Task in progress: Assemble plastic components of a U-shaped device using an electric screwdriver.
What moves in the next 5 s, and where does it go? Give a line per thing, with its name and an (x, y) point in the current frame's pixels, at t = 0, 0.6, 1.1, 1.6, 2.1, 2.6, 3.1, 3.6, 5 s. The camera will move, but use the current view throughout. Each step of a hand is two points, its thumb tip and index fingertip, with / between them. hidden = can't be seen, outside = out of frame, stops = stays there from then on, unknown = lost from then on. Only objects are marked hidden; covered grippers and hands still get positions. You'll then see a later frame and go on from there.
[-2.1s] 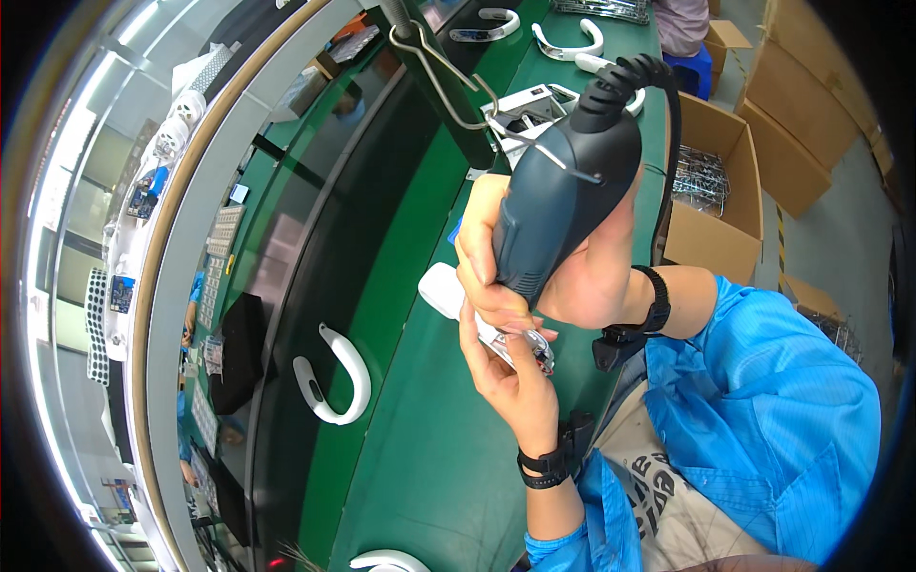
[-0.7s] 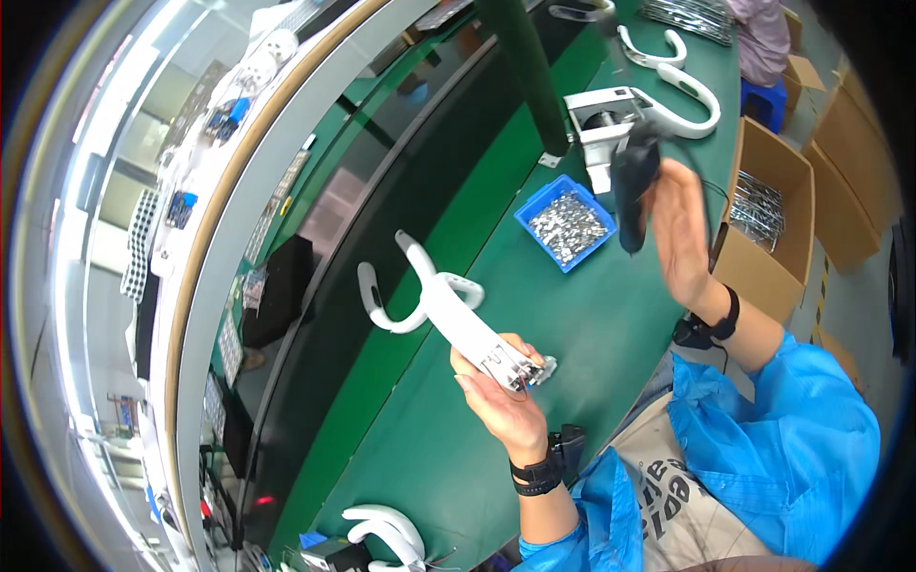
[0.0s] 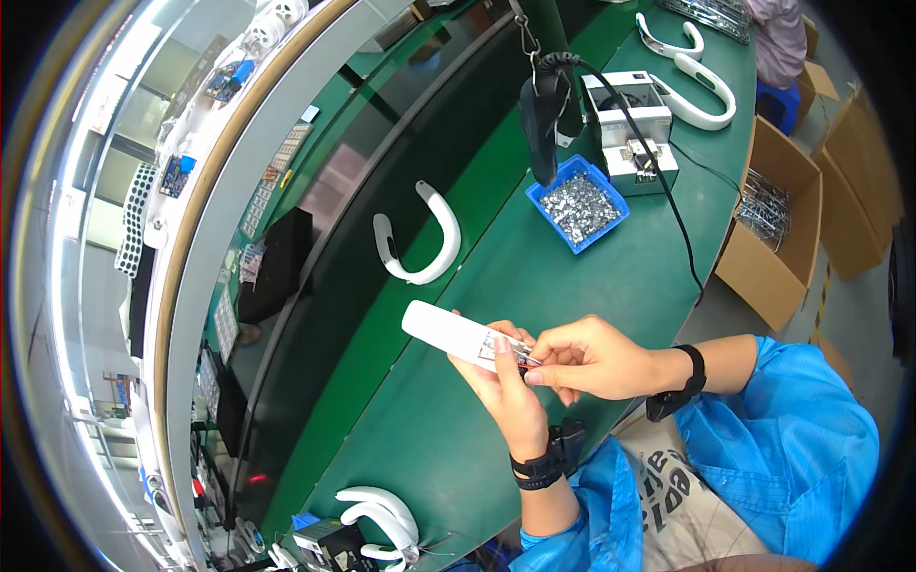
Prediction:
white U-shaped device: (461, 336) (452, 359) (436, 367) (438, 355) (448, 353) (456, 339) (399, 313) (366, 303) (363, 317)
left hand: (495, 341)/(464, 312) (509, 344)/(473, 315) (481, 359)/(478, 309) (479, 352)/(482, 309) (472, 356)/(476, 313) (467, 355)/(465, 317) (391, 324)/(408, 318) (396, 325)/(384, 310) (493, 322)/(495, 309)
right hand: (534, 382)/(533, 384) (533, 361)/(524, 353) (531, 365)/(512, 364) (529, 355)/(515, 348) (543, 356)/(518, 358) (536, 364)/(517, 355) (553, 309)/(547, 309) (553, 320)/(547, 319) (570, 190)/(571, 187)

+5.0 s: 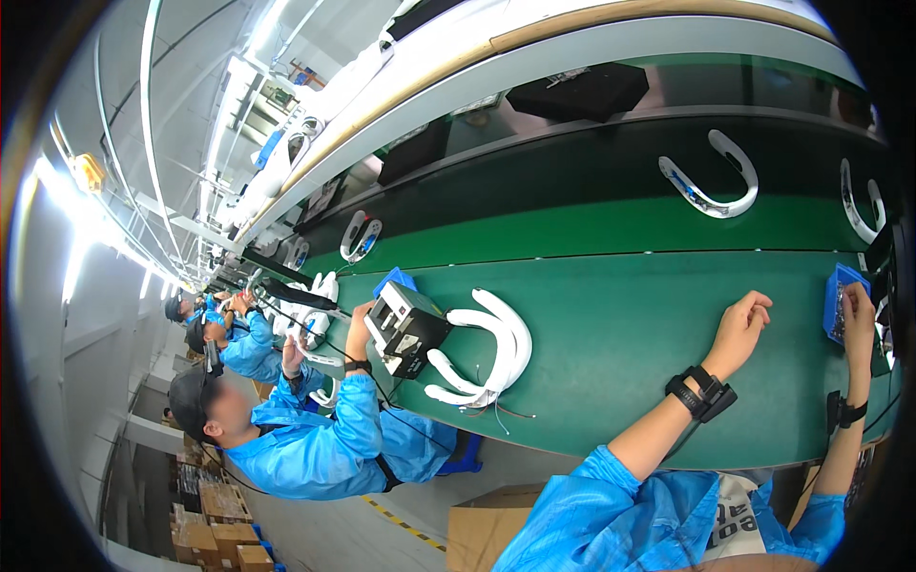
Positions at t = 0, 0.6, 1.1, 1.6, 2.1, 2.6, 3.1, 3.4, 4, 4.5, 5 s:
small metal clip: hidden hidden (760, 302) hidden hidden hidden hidden hidden hidden hidden (732, 307)
left hand: (758, 311)/(767, 305) (755, 295)/(759, 299) (759, 302)/(755, 308) (755, 305)/(751, 309) (761, 298)/(757, 304) (758, 297)/(751, 300) (758, 288)/(754, 293) (747, 294)/(746, 298) (740, 308)/(740, 315) (736, 296)/(733, 305) (729, 300)/(727, 310)
right hand: (847, 296)/(849, 295) (775, 299)/(772, 303) (766, 301)/(764, 312) (761, 303)/(760, 314) (771, 300)/(766, 310) (769, 295)/(764, 306) (786, 272)/(782, 261) (779, 297)/(778, 224) unknown

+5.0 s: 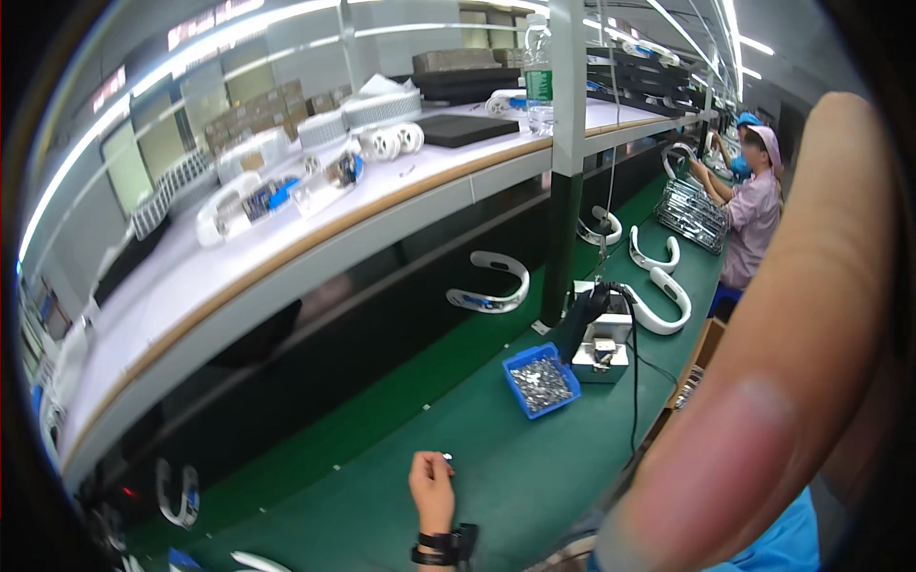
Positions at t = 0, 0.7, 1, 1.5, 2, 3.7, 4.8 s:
white U-shaped device: (179, 509) (179, 509) (179, 509) (179, 509) (179, 509) (179, 509) (249, 482)
small metal clip: (447, 458) (468, 436) (453, 451) (438, 455) (449, 456) stops
left hand: (438, 455)/(444, 463) (459, 433)/(464, 439) (445, 449)/(450, 456) (433, 454)/(438, 458) (443, 456)/(447, 461) (235, 504)/(246, 502) (219, 489)/(230, 468)

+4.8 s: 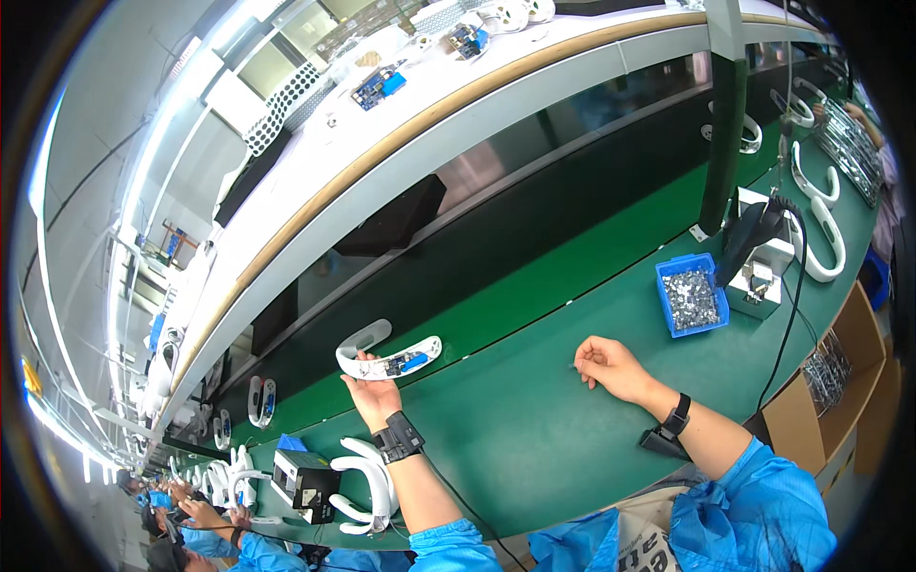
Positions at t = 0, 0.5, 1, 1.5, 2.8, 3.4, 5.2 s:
dark electric screwdriver: (744, 240) (744, 240) (744, 240) (744, 240) (744, 240) (816, 232) (767, 305)
white U-shaped device: (372, 366) (468, 368) (668, 347) (676, 368) (681, 335) (686, 338) (675, 379)
small metal clip: (574, 366) (599, 344) (622, 374) (653, 418) hidden hidden hidden
left hand: (339, 374)/(355, 353) (452, 347)/(440, 320) (626, 385)/(639, 373) (639, 402)/(644, 377) (612, 376)/(611, 358) (614, 385)/(610, 366) (628, 381)/(631, 381)
right hand: (576, 362)/(578, 364) (606, 343)/(606, 346) (644, 400)/(648, 398) (662, 420)/(667, 419) (696, 356)/(713, 326) (790, 223)/(778, 218) (778, 321)/(657, 336)

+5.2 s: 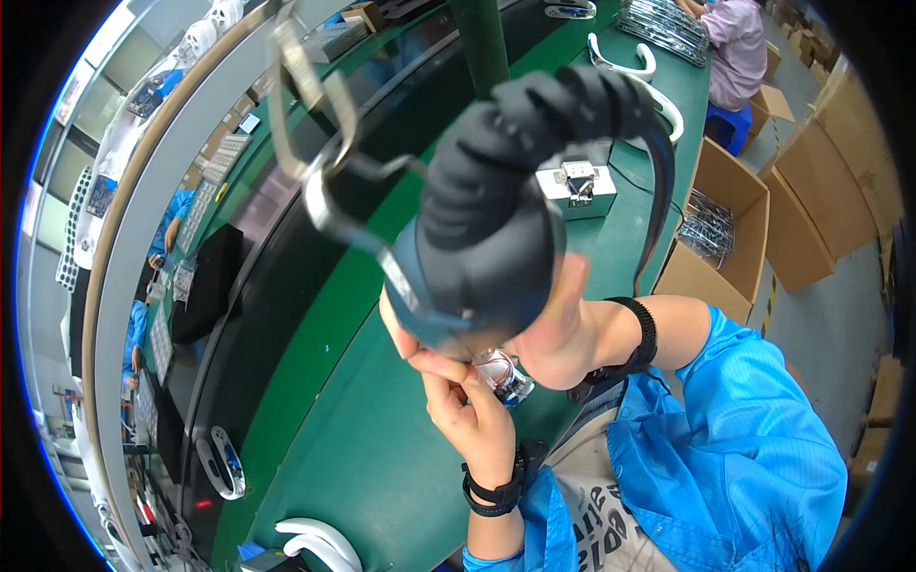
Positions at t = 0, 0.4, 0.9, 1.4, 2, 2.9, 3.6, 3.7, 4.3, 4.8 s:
dark electric screwdriver: (472, 272) (459, 270) (656, 125) (604, 117) (695, 187) (528, 296) (610, 221) (607, 201) (516, 142) (516, 142)
white U-shaped device: (479, 365) (487, 360) (444, 335) (443, 331) (457, 318) (426, 298) (460, 329) (440, 361) (445, 345) (445, 347)
left hand: (463, 360)/(467, 358) (468, 351)/(467, 348) (460, 361)/(453, 340) (470, 358)/(459, 340) (501, 339)/(477, 326) (488, 341)/(467, 335) (503, 369)/(480, 336) (454, 407)/(440, 353) (463, 400)/(432, 342) (456, 399)/(433, 344)
right hand: (574, 253)/(413, 335) (541, 296)/(422, 332) (692, 133)/(563, 152) (630, 104)/(569, 129) (782, 193)/(597, 223) (611, 335)/(402, 316) (709, 164)/(574, 159) (657, 170)/(586, 151) (507, 394)/(523, 365) (515, 379)/(524, 368)

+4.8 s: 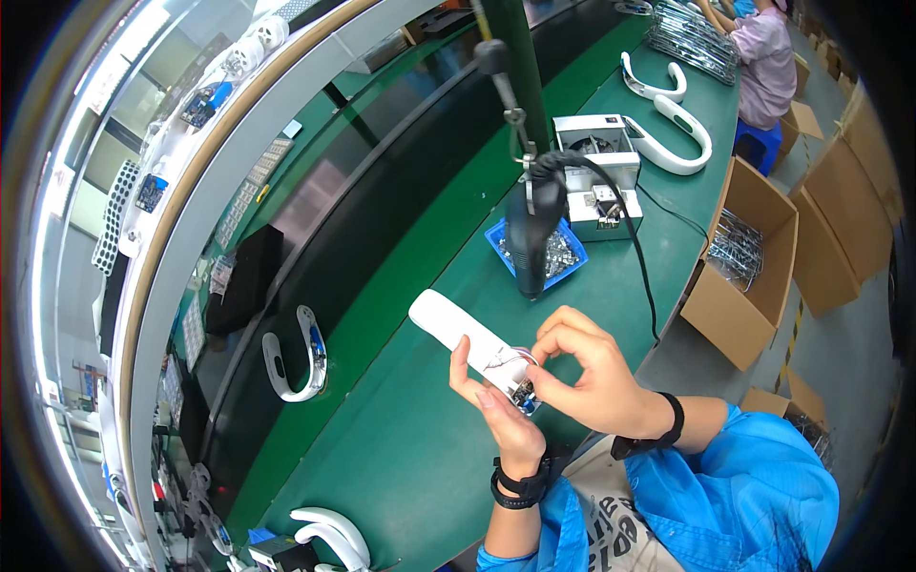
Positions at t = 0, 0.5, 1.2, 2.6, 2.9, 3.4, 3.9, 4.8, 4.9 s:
white U-shaped device: (469, 340) (462, 344) (457, 344) (465, 334) (466, 330) (390, 351) (326, 349) (349, 312) (349, 312)
white U-shaped device: (299, 386) (299, 386) (299, 386) (299, 386) (299, 386) (299, 386) (299, 386) (396, 343) (395, 353)
left hand: (475, 386)/(459, 338) (501, 361)/(458, 349) (491, 379)/(452, 348) (480, 377)/(461, 343) (480, 376)/(462, 342) (380, 387)/(360, 359) (332, 359)/(320, 337) (362, 387)/(358, 372) (352, 394)/(339, 374)
right hand: (530, 373)/(538, 363) (538, 399)/(530, 391) (529, 386)/(511, 376) (545, 385)/(520, 374) (548, 384)/(523, 380) (555, 345)/(535, 336) (542, 357)/(533, 356) (563, 309)/(557, 302) (569, 283)/(563, 276)

